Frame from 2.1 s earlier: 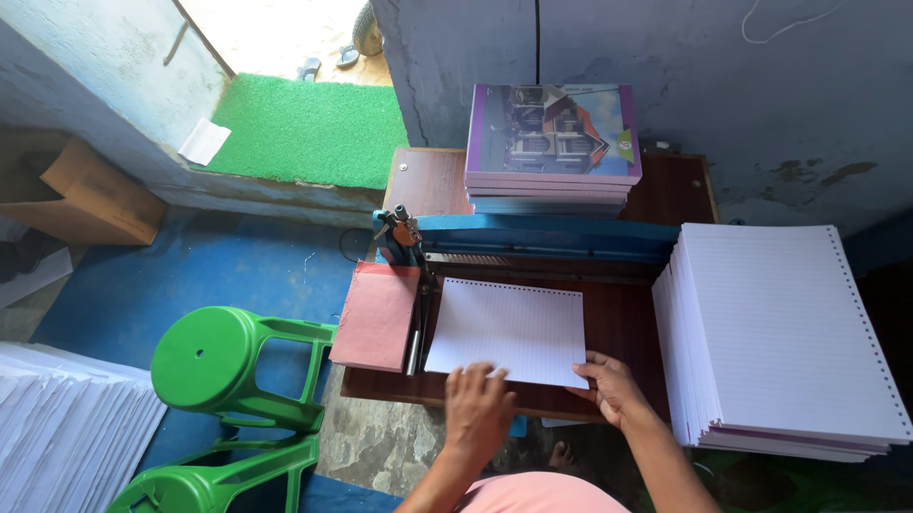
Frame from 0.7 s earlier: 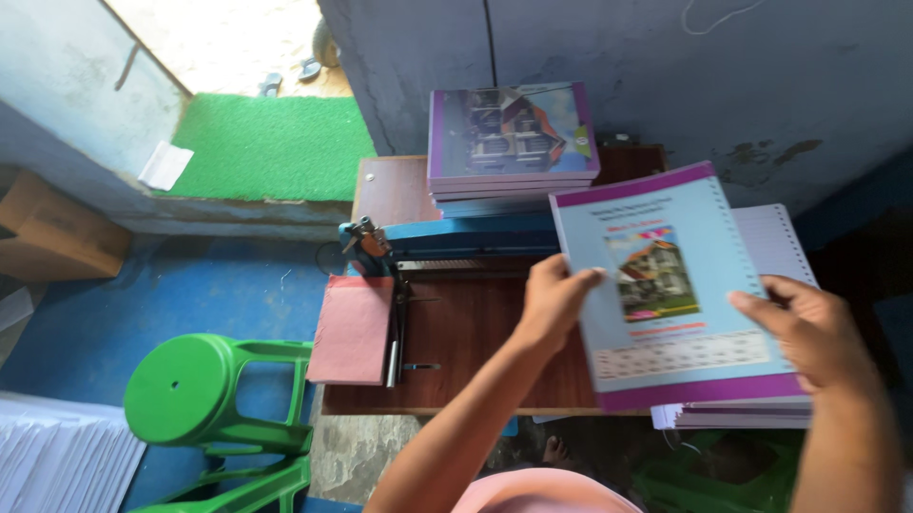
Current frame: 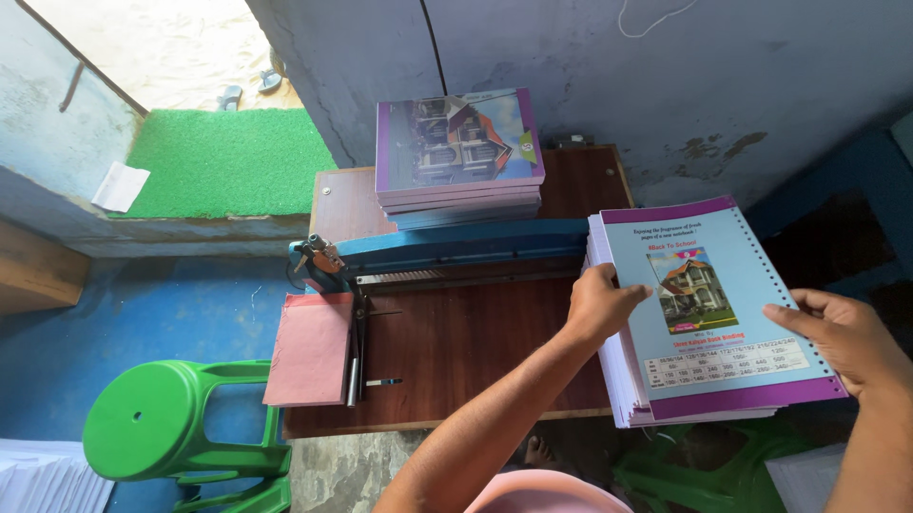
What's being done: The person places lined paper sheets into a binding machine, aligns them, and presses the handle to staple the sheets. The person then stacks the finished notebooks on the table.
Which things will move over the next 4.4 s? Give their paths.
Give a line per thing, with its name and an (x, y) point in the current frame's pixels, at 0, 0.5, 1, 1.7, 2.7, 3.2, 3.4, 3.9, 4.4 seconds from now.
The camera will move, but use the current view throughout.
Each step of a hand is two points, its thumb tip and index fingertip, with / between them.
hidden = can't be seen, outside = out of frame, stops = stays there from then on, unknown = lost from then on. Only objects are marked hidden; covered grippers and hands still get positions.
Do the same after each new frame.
lined sheets with light blue back cover: (709, 305) (706, 300) (686, 302) (695, 299) (692, 298) (690, 300) (697, 301) (692, 292) (692, 292)
left hand: (648, 289)/(633, 286) (636, 281)/(616, 265) (619, 283)/(591, 250) (653, 268)/(582, 240) (641, 282)/(593, 262) (639, 283)/(599, 263) (614, 273)/(565, 271) (516, 261)/(514, 262) (491, 275)/(495, 274)
right hand: (770, 314)/(773, 308) (762, 307)/(763, 298) (749, 306)/(785, 299) (762, 244)/(712, 263) (760, 258)/(700, 276) (741, 263)/(711, 276) (737, 255)/(718, 267) (560, 199)/(564, 167) (511, 181)/(511, 172)

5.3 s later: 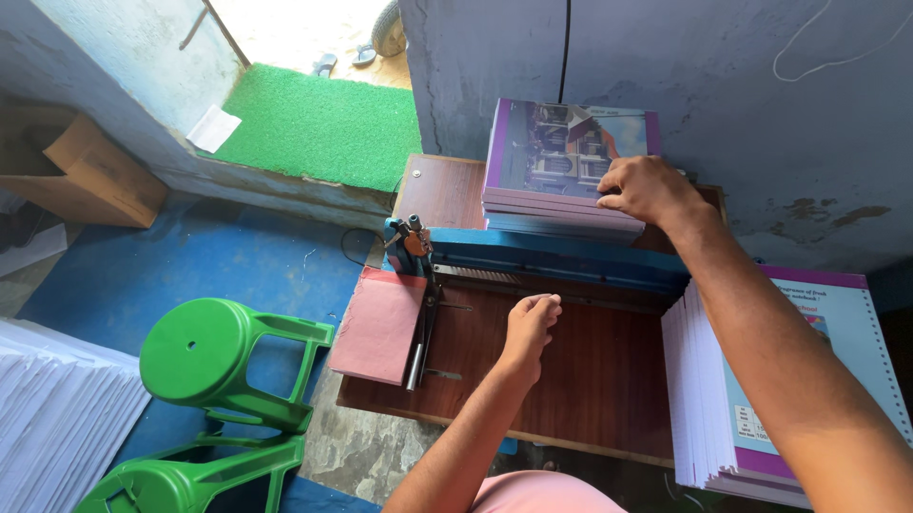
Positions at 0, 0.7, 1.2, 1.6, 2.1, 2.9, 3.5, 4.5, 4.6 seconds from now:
left hand: (555, 298)/(557, 299) (554, 300)/(556, 300) (549, 299)/(551, 299) (578, 234)/(584, 208) (571, 205)/(570, 189) (559, 165)/(563, 162) (558, 199)/(560, 177) stops
right hand: (600, 206)/(601, 192) (604, 200)/(603, 193) (604, 203)/(608, 192) (606, 191)/(611, 184) (618, 180)/(625, 186) (616, 171)/(618, 168) (598, 200)/(599, 183) (602, 193)/(599, 188) (601, 193)/(598, 188)

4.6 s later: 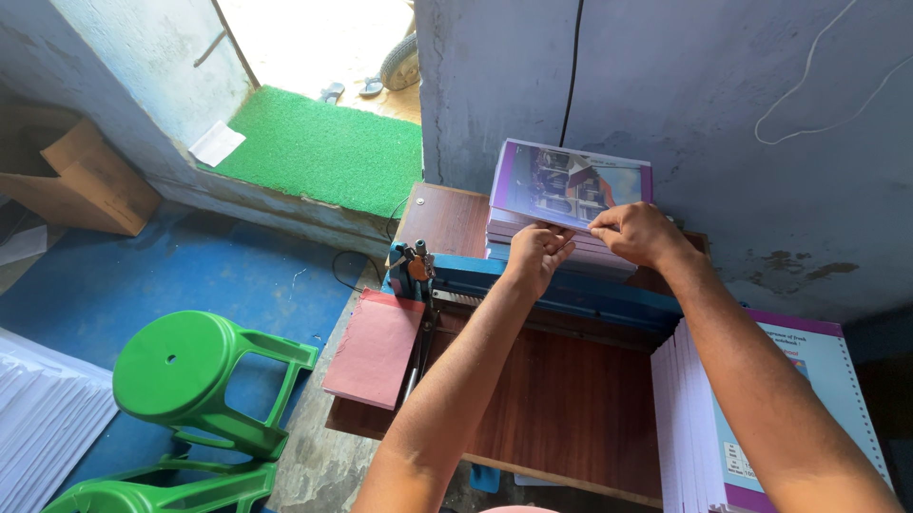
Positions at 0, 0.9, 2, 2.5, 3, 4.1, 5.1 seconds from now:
lined sheets with purple house-picture cover: (572, 187) (570, 186) (549, 286) (520, 354) (544, 360) (543, 352) (543, 353)
left hand: (556, 235)/(558, 216) (549, 205)/(564, 210) (494, 275)/(489, 262) (482, 355)/(479, 347) (475, 358)/(472, 337) (463, 343)/(468, 339) (463, 340)/(467, 337)
right hand: (595, 233)/(592, 228) (594, 233)/(593, 222) (620, 280)/(600, 277) (577, 358)/(576, 345) (622, 372)/(634, 336) (615, 366)/(610, 368) (625, 378)/(622, 370)

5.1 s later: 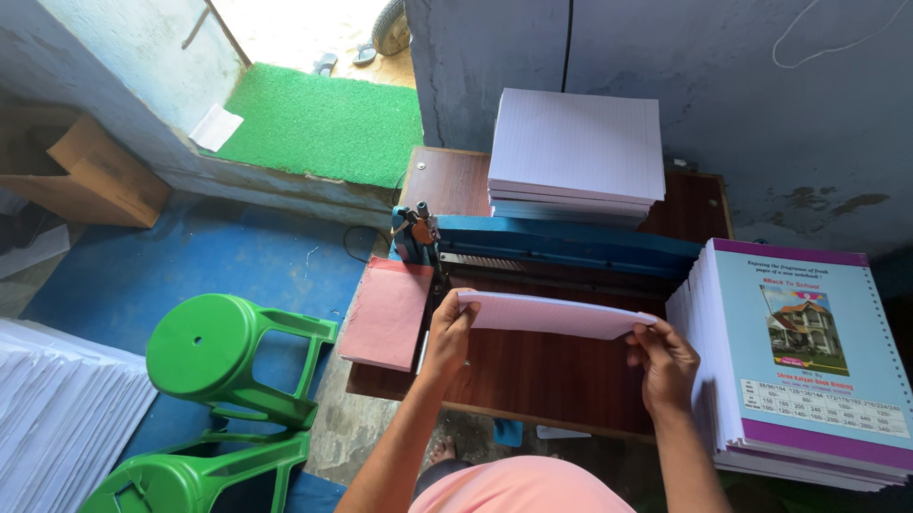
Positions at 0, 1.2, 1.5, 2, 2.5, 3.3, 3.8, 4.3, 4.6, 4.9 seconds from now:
lined sheets with purple house-picture cover: (556, 309) (541, 334) (546, 325) (536, 318) (521, 313) (509, 312) (510, 312) (519, 315) stops
left hand: (476, 302)/(480, 299) (464, 355)/(484, 342) (465, 345)/(486, 333) (457, 354)/(476, 311) (503, 347)/(508, 349) (497, 333)/(492, 334) (495, 331)/(493, 333) (511, 346)/(503, 346) (514, 356)/(505, 353) (514, 358)/(506, 357)
right hand: (641, 328)/(637, 321) (619, 373)/(612, 371) (620, 366)/(621, 355) (609, 347)/(605, 339) (596, 344)/(589, 335) (567, 310)/(567, 308) (580, 305)/(577, 299) (588, 313)/(587, 312) (592, 313)/(589, 311) (596, 316)/(592, 313)

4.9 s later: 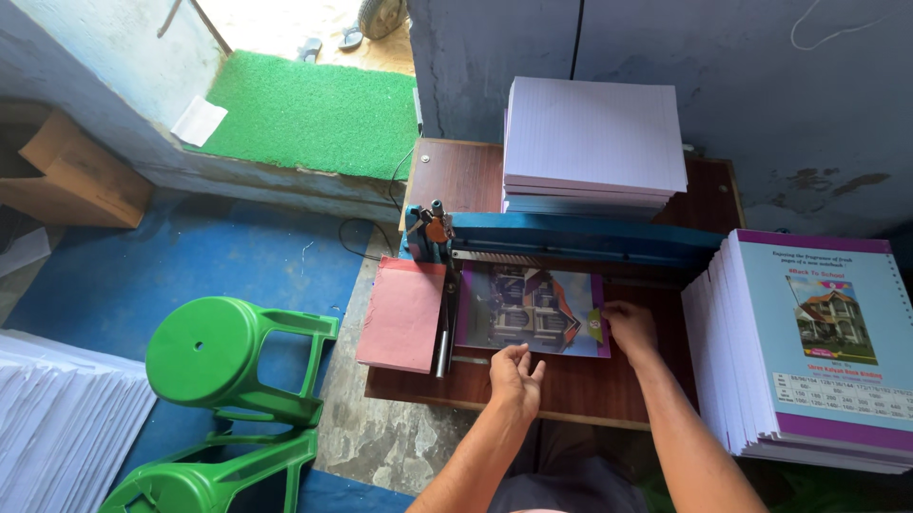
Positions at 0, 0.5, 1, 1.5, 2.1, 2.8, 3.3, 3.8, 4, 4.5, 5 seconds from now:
lined sheets with purple house-picture cover: (532, 308) (533, 310) (532, 307) (530, 313) (529, 325) (545, 315) (590, 288) (765, 304) (833, 319) (826, 340) (807, 338)
left hand: (523, 349)/(513, 347) (527, 350)/(517, 348) (508, 345)/(513, 342) (504, 342)/(511, 346) (514, 396)/(513, 363) (523, 327)/(536, 314) (516, 269)/(523, 264) (656, 275)/(643, 267) (718, 288)/(701, 280) (726, 320)/(698, 288) (724, 315)/(687, 294)
right hand: (602, 304)/(598, 300) (606, 307)/(600, 304) (602, 303)/(594, 300) (598, 318)/(596, 317) (586, 347)/(587, 344) (623, 325)/(604, 326) (619, 311)/(618, 297) (800, 323)/(801, 313) (864, 333)/(870, 318) (849, 356)/(863, 343) (840, 343)/(870, 337)

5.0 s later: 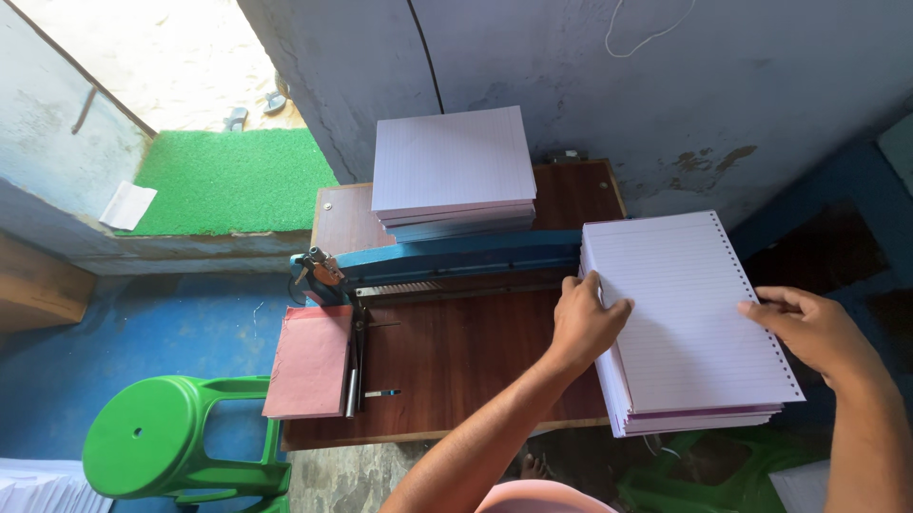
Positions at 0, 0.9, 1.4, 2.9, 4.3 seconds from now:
left hand: (627, 302)/(597, 288) (632, 291)/(586, 279) (547, 286)/(534, 279) (510, 306)/(504, 300) (434, 246)/(399, 222)
right hand: (740, 308)/(770, 297) (744, 272)/(734, 283) (572, 223)/(575, 190) (499, 201)/(504, 185) (502, 180)/(501, 175)

